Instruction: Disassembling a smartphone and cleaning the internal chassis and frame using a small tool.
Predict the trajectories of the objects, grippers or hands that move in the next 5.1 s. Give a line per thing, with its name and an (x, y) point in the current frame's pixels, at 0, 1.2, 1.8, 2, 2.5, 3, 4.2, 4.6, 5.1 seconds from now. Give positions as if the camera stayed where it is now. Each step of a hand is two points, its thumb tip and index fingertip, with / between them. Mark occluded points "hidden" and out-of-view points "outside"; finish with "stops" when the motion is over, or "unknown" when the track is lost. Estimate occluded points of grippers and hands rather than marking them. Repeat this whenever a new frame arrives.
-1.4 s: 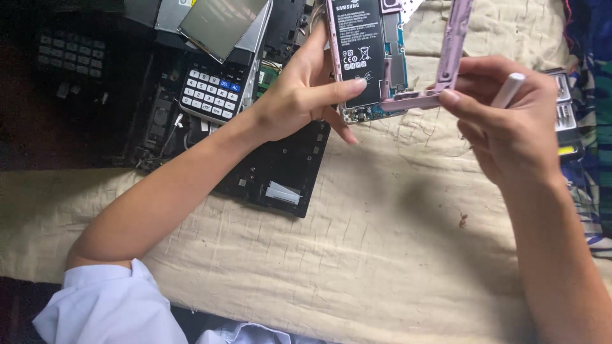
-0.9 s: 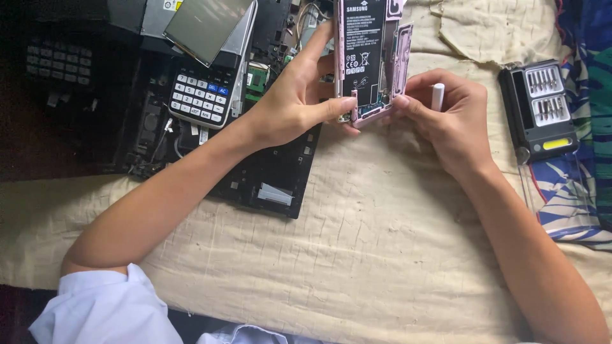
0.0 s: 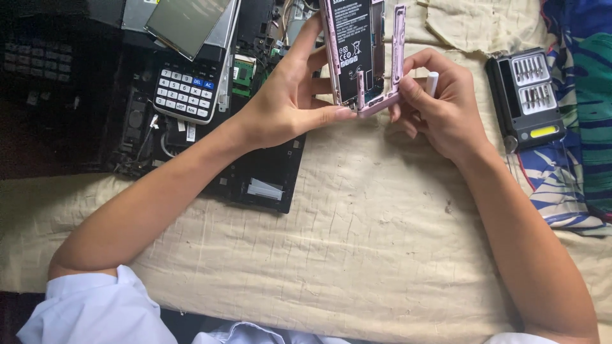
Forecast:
smartphone chassis with black battery: (354, 40) (361, 45) (363, 42) (359, 49) (369, 52) (380, 40) (362, 58) stops
pink phone midframe: (376, 46) (367, 45) (369, 41) (364, 47) (375, 48) (385, 38) (367, 55) stops
small white screwdriver: (431, 85) (403, 100) (401, 107) (394, 117) (393, 123) (403, 115) (390, 126) stops
left hand: (356, 110)/(345, 10) (349, 106)/(350, 19) (359, 120)/(350, 119) (355, 127)/(329, 146) (353, 126)/(323, 148) (351, 112)/(318, 136) (335, 73)/(313, 118) (331, 65)/(311, 118) (331, 72)/(309, 119)
right hand: (397, 82)/(401, 80) (380, 97)/(364, 108) (380, 100)/(376, 119) (374, 108)/(365, 125) (375, 113)/(363, 128) (389, 102)/(368, 119) (356, 125)/(360, 136) stops

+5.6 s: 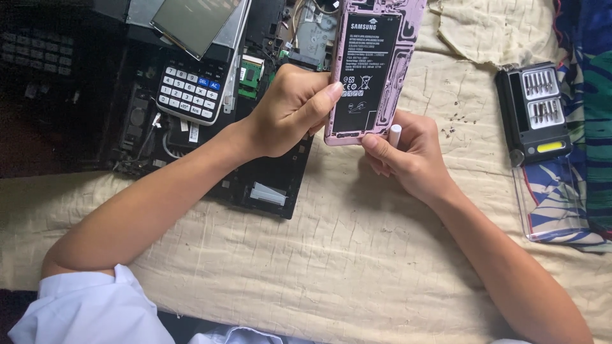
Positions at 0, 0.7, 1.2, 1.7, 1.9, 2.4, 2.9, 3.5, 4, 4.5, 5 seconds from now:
left hand: (339, 83)/(315, 129) (340, 85)/(313, 126) (339, 89)/(312, 125) (339, 86)/(313, 125) (340, 85)/(314, 127) (346, 79)/(350, 94) (347, 76)/(337, 88) (346, 75)/(336, 86) (344, 74)/(336, 87) stops
right hand: (361, 136)/(364, 144) (366, 137)/(357, 132) (363, 140)/(357, 133) (364, 139)/(357, 134) (364, 139)/(358, 133) (370, 135)/(367, 133) (369, 135)/(366, 132) (369, 134)/(368, 133) (369, 135)/(364, 127) (371, 133)/(362, 121) (369, 134)/(364, 127)

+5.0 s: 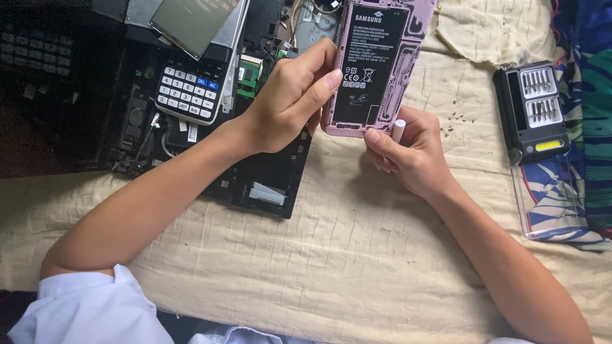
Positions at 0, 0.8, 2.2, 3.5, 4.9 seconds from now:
smartphone chassis with black battery: (371, 59) (371, 64) (374, 67) (358, 80) (352, 80)
pink phone midframe: (377, 56) (378, 62) (381, 64) (364, 75) (359, 75)
small white screwdriver: (398, 131) (395, 133) (394, 134) (388, 139) (388, 137)
left hand: (339, 75)/(332, 90) (343, 86)/(330, 94) (341, 95)/(335, 103) (334, 84)/(332, 101) (320, 75)/(352, 50)
right hand: (367, 133)/(362, 126) (365, 136)/(361, 133) (365, 139)/(366, 140) (356, 145)/(364, 150) (358, 143)/(366, 147)

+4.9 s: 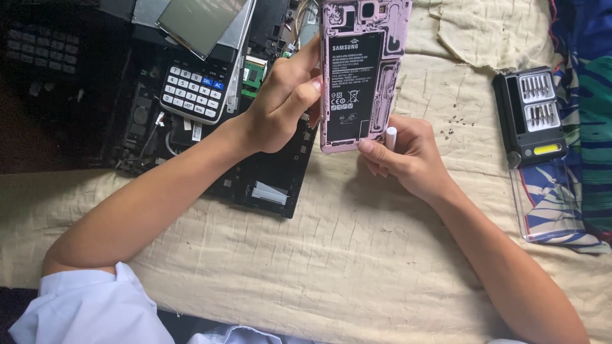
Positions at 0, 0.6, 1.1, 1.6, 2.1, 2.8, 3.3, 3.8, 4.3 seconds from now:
smartphone chassis with black battery: (356, 82) (354, 84) (354, 83) (372, 72) (371, 72) (371, 75) (371, 72) (369, 65) (336, 90)
pink phone midframe: (362, 77) (359, 79) (360, 78) (379, 68) (378, 69) (378, 71) (377, 68) (375, 62) (334, 94)
small white screwdriver: (390, 139) (388, 140) (389, 140) (398, 136) (397, 135) (396, 136) (398, 135) (401, 132) hidden
left hand: (324, 77)/(356, 53) (323, 80)/(354, 45) (322, 81)/(356, 49) (337, 82)/(363, 76) (343, 86)/(342, 103) (345, 95)/(351, 102) (344, 90)/(352, 97) (348, 88)/(349, 92) (351, 102)/(343, 116)
right hand: (360, 145)/(368, 149) (357, 147)/(367, 153) (358, 147)/(367, 152) (368, 140)/(366, 138) (369, 139)/(372, 143) (367, 140)/(364, 138) (369, 138)/(370, 139) (375, 132)/(371, 133) (393, 151)/(404, 154)

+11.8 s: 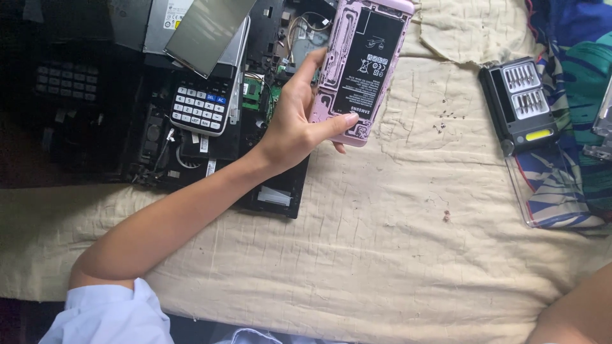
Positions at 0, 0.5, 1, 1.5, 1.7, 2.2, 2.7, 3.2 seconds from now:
smartphone chassis with black battery: (368, 69) (370, 69) (375, 67) (395, 84) (394, 88) (399, 94) (401, 98) (399, 90)
pink phone midframe: (362, 73) (364, 73) (370, 71) (392, 88) (393, 93) (399, 97) (403, 97) (401, 89)
pink Samsung back cover: hidden hidden hidden (423, 115) (416, 110) (407, 112) (401, 107) (398, 99)
small white screwdriver: hidden hidden hidden (561, 98) (554, 102) (522, 107) (487, 111) (479, 115)
left hand: (357, 117)/(345, 53) (358, 119)/(347, 54) (354, 128)/(352, 52) (351, 160)/(377, 79) (357, 166)/(378, 84) (364, 157)/(378, 88) (362, 153)/(377, 90) (357, 144)/(372, 90)

